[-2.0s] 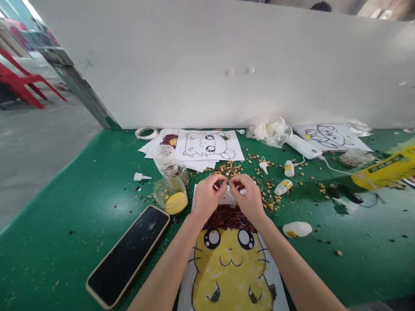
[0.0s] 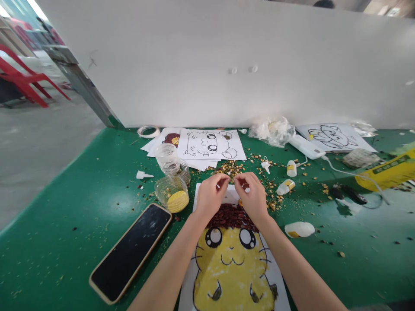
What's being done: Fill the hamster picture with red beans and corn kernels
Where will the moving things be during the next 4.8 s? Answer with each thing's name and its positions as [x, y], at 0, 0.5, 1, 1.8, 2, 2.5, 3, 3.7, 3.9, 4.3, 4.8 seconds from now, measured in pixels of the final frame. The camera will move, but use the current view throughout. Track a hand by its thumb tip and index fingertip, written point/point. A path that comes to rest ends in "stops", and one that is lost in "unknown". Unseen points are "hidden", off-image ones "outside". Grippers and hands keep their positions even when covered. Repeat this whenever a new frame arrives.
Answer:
left hand: [228, 180]/[231, 182] [230, 181]/[233, 184] [215, 173]/[220, 172] [215, 173]/[220, 172] [221, 172]/[227, 176] [224, 174]/[224, 189] [227, 175]/[222, 181] [229, 174]/[234, 175] [230, 176]/[235, 174] [223, 170]/[234, 177] [224, 175]/[230, 178]
right hand: [236, 180]/[234, 181] [234, 180]/[233, 180] [260, 166]/[238, 161] [267, 167]/[236, 160] [265, 167]/[237, 159] [253, 175]/[238, 164] [264, 166]/[239, 160] [257, 169]/[230, 162] [256, 171]/[229, 163] [254, 170]/[228, 163] [252, 172]/[225, 166]

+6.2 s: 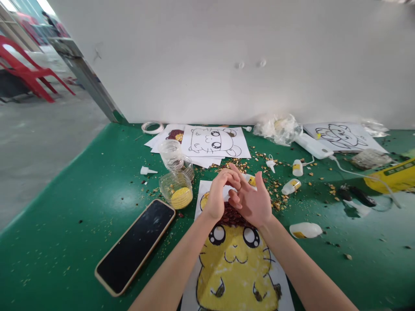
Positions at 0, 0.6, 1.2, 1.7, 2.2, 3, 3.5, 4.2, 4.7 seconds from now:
left hand: [231, 175]/[239, 181] [232, 173]/[237, 179] [233, 174]/[238, 171] [234, 176]/[238, 176] [231, 176]/[235, 178] [238, 180]/[241, 182] [236, 178]/[238, 177] [233, 177]/[238, 179] [238, 179]/[240, 182]
right hand: [258, 170]/[233, 164] [258, 170]/[233, 164] [273, 164]/[251, 157] [267, 166]/[249, 157] [264, 168]/[250, 157] [269, 167]/[255, 155] [265, 168]/[251, 157] stops

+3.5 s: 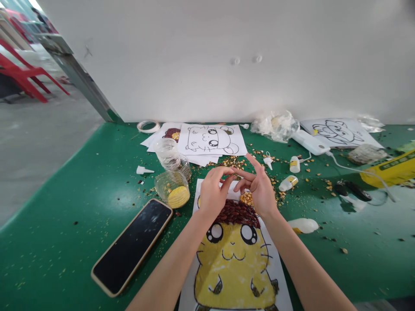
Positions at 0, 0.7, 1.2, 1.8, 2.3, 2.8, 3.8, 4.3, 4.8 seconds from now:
left hand: [232, 175]/[235, 175] [230, 175]/[234, 177] [234, 177]/[237, 180] [231, 176]/[235, 176] [232, 177]/[235, 180] [230, 174]/[233, 176] [235, 174]/[240, 174] [221, 164]/[231, 168] [219, 168]/[220, 174]
right hand: [261, 165]/[247, 154] [260, 168]/[244, 155] [261, 166]/[246, 154] [255, 170]/[242, 157] [257, 169]/[244, 155] [262, 165]/[245, 154] [239, 172]/[237, 178] [249, 169]/[250, 183] [240, 173]/[242, 174]

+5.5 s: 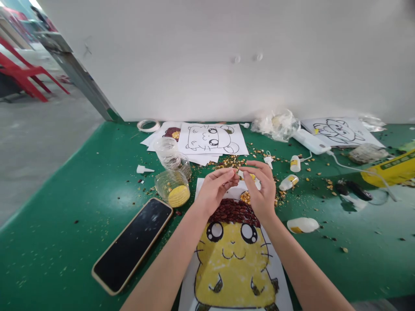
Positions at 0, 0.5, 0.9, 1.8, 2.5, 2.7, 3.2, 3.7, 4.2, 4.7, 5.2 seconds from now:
left hand: [235, 172]/[236, 171] [240, 176]/[241, 173] [244, 178]/[245, 173] [239, 174]/[245, 169] [238, 174]/[244, 170] [238, 174]/[243, 172] [243, 177]/[248, 172] [238, 174]/[244, 172] [225, 168]/[224, 179] [224, 172]/[222, 181] [229, 173]/[228, 179]
right hand: [246, 173]/[240, 169] [246, 174]/[240, 173] [246, 174]/[243, 175] [252, 170]/[246, 170] [248, 171]/[243, 170] [246, 172]/[241, 172] [250, 171]/[247, 172] [249, 171]/[246, 171] [251, 176]/[247, 186] [243, 178]/[240, 178] [235, 181]/[230, 167]

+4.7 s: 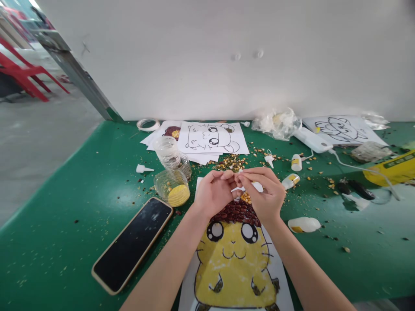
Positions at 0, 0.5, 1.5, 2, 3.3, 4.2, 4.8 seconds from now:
left hand: [225, 171]/[222, 180] [229, 172]/[228, 178] [220, 228]/[226, 234] [220, 225]/[226, 227] [217, 222]/[222, 235] [221, 224]/[228, 230] [222, 223]/[227, 232]
right hand: [243, 178]/[240, 177] [235, 180]/[230, 166] [230, 227]/[218, 231] [231, 231]/[218, 236] [234, 230]/[228, 237] [231, 226]/[223, 232] [238, 226]/[230, 235]

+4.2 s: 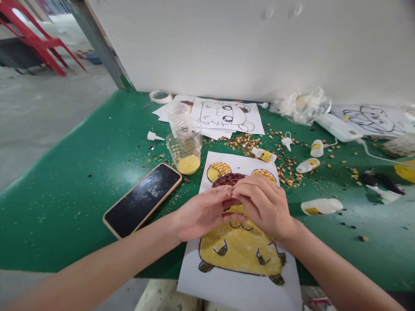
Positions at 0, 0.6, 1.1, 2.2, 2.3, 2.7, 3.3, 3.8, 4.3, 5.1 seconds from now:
left hand: [231, 189]/[239, 194] [232, 188]/[237, 195] [234, 193]/[239, 198] [233, 192]/[239, 199] [233, 191]/[238, 197] [233, 191]/[234, 200] [233, 190]/[233, 198] [233, 194]/[241, 199] [233, 192]/[241, 196] [235, 195]/[240, 203]
right hand: [242, 191]/[233, 195] [250, 191]/[242, 197] [245, 194]/[234, 198] [243, 196]/[235, 196] [242, 198]/[233, 196] [238, 194]/[235, 197] [244, 194]/[241, 197] [238, 194]/[232, 198] [237, 196]/[231, 195] [242, 193]/[237, 201]

